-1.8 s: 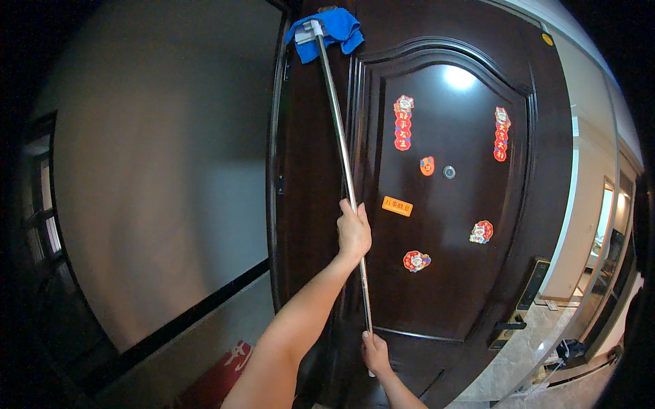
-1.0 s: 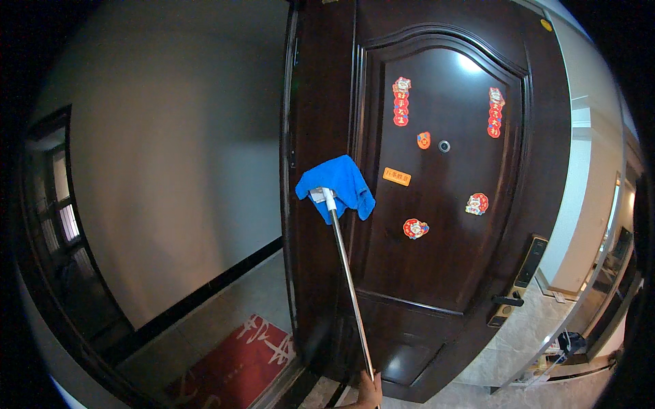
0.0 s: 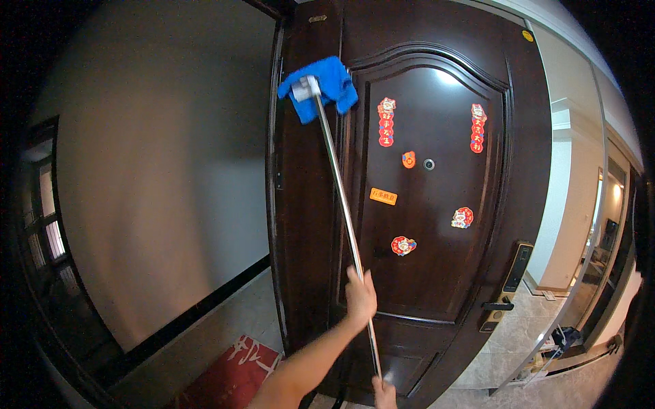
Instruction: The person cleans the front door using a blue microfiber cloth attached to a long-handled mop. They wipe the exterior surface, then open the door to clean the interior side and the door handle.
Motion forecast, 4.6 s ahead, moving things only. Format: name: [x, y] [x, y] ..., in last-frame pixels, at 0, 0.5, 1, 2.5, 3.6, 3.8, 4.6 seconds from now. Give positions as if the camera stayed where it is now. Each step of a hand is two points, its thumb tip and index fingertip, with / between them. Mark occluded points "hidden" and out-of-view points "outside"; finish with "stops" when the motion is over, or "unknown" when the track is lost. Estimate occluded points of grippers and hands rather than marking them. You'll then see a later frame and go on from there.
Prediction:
flat mop with long metal handle: [347, 220] [366, 244] [415, 167] [407, 228] [455, 252] [453, 256] [486, 210]
blue microfiber cloth: [321, 86] [344, 110] [386, 25] [418, 71] [462, 111] [461, 115] [491, 75]
left hand: [368, 272]/[356, 268] [388, 314]/[378, 308] [428, 185]/[415, 180] [419, 280]/[406, 275] [467, 325]/[458, 317] [463, 336]/[454, 327] [496, 275]/[487, 262]
right hand: [374, 378]/[375, 389] [386, 408]/outside [418, 329]/[411, 347] [386, 402]/outside outside outside [447, 387]/[439, 387]

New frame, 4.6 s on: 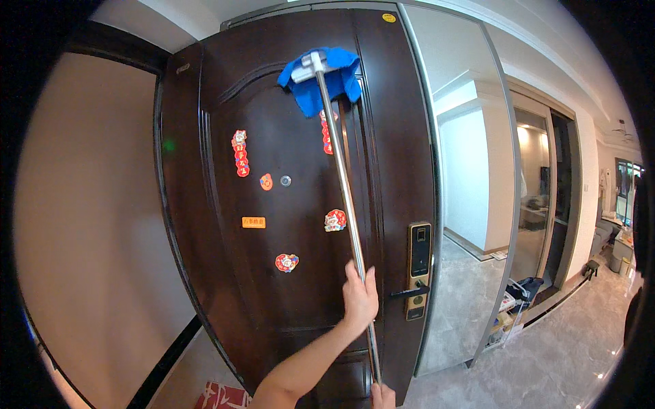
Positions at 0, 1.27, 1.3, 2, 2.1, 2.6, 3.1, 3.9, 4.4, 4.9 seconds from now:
flat mop with long metal handle: [349, 210] [404, 143] [406, 143] [409, 176] [408, 188] [412, 265] [421, 333] [365, 246] [344, 246] [363, 308]
blue microfiber cloth: [323, 78] [384, 24] [388, 24] [396, 48] [394, 58] [392, 133] [396, 211] [332, 97] [321, 115] [339, 177]
left hand: [371, 270]/[358, 260] [410, 146]/[398, 144] [410, 143]/[398, 141] [422, 208]/[409, 203] [423, 227]/[410, 221] [438, 325]/[427, 320] [445, 397]/[434, 395] [391, 309]/[379, 308] [352, 258]/[337, 245] [372, 334]/[355, 321]
right hand: [376, 385]/[371, 386] [414, 270]/[409, 292] [414, 267]/[408, 289] [413, 319]/[409, 336] [411, 334]/[409, 348] [426, 406]/[422, 408] outside outside [353, 407]/outside outside

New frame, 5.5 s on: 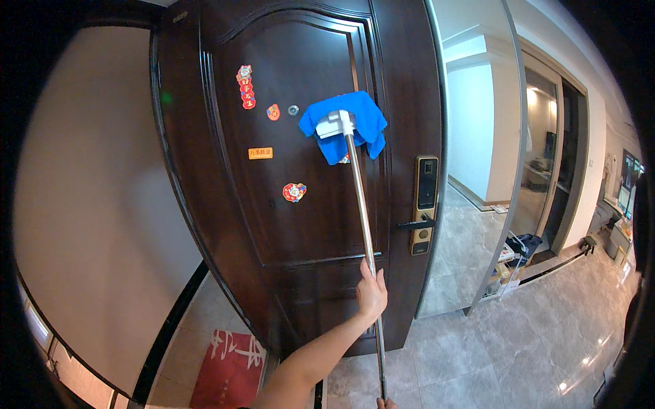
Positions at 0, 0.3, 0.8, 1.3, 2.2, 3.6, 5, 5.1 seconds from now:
flat mop with long metal handle: [368, 245] [348, 222] [275, 209] [211, 219] [178, 192] [209, 192] [288, 308] [294, 319]
blue microfiber cloth: [345, 122] [325, 99] [252, 56] [206, 79] [179, 62] [194, 73] [240, 220] [245, 231]
left hand: [381, 271]/[364, 258] [363, 243]/[345, 228] [299, 243]/[293, 245] [246, 271]/[240, 271] [246, 260]/[225, 251] [260, 239]/[254, 242] [301, 326]/[296, 328] [307, 335]/[302, 337]
right hand: [378, 405]/[378, 400] [367, 390]/[369, 384] [346, 369]/[349, 357] [338, 178]/[354, 147] [316, 85]/[334, 58] [313, 182]/[308, 150] [353, 399]/[361, 402] [359, 407]/outside

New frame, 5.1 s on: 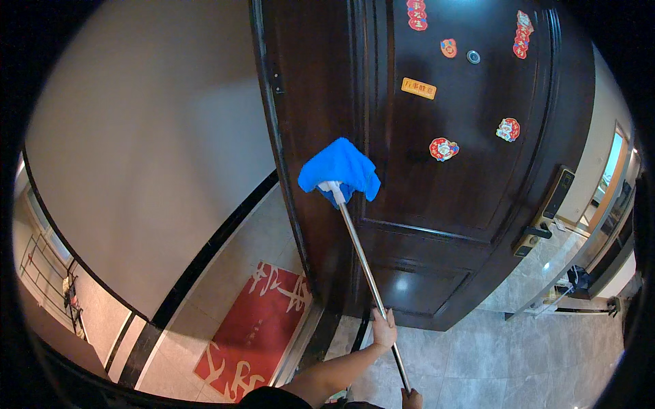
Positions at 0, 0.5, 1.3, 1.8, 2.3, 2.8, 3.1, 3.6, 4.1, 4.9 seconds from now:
flat mop with long metal handle: [372, 284] [373, 300] [437, 321] [451, 326] [424, 344] [377, 341] [402, 343] [447, 347] [402, 358] [386, 364]
blue microfiber cloth: [340, 170] [343, 195] [449, 204] [474, 208] [448, 237] [374, 237] [406, 234] [475, 247] [439, 264] [409, 293]
left hand: [391, 310]/[384, 312] [396, 334]/[388, 335] [445, 360]/[436, 355] [452, 359]/[445, 355] [429, 372]/[423, 369] [390, 362]/[381, 356] [414, 368]/[406, 366] [445, 373]/[441, 368] [406, 378]/[403, 372] [394, 378]/[390, 375]
right hand: [403, 391]/[405, 394] [407, 408]/outside outside outside outside outside outside outside outside outside

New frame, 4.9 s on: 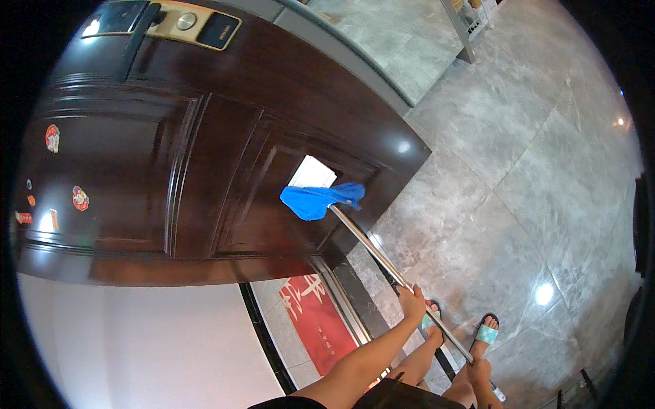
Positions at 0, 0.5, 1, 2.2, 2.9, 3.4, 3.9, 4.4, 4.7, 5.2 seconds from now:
flat mop with long metal handle: [396, 276] [408, 279] [426, 294] [477, 214] [388, 238] [338, 181] [307, 115] [52, 102] hidden hidden
blue microfiber cloth: [317, 200] [318, 197] [281, 233] [128, 256] hidden hidden hidden hidden hidden hidden
left hand: [417, 284]/[409, 286] [380, 273]/[355, 260] [256, 237]/[248, 223] [90, 246]/[94, 215] unknown
right hand: [466, 363]/[473, 362] [485, 387]/[492, 389] outside/[513, 408] [538, 402]/[535, 403] outside [512, 404]/[510, 397] [521, 392]/[521, 377] [352, 354]/[389, 322] [270, 184]/[295, 174] [108, 86]/[127, 73]

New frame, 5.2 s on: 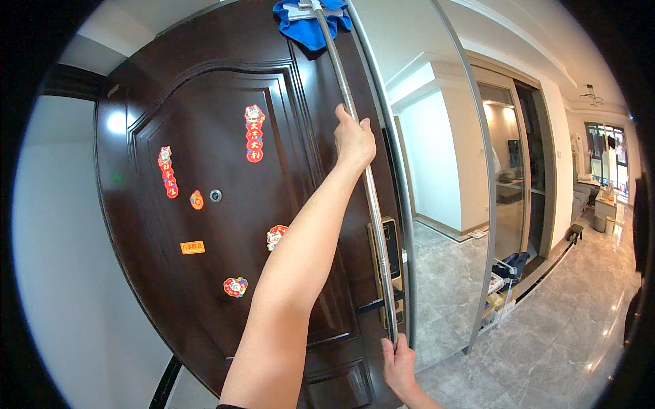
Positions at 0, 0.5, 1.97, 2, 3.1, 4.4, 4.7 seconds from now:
flat mop with long metal handle: [366, 169] [376, 204] [396, 255] [388, 255] [102, 263] [116, 285] [108, 274]
blue microfiber cloth: [311, 20] [322, 61] [340, 139] [329, 135] [63, 115] [69, 155] [60, 152]
left hand: [365, 121]/[342, 108] [381, 179]/[351, 156] [437, 322]/[404, 305] [433, 320]/[399, 303] [104, 248]/[89, 236] [137, 303]/[122, 294] [117, 272]/[105, 265]
right hand: [383, 343]/[392, 348] [401, 382]/[411, 385] outside outside outside outside [212, 403]/[221, 401]

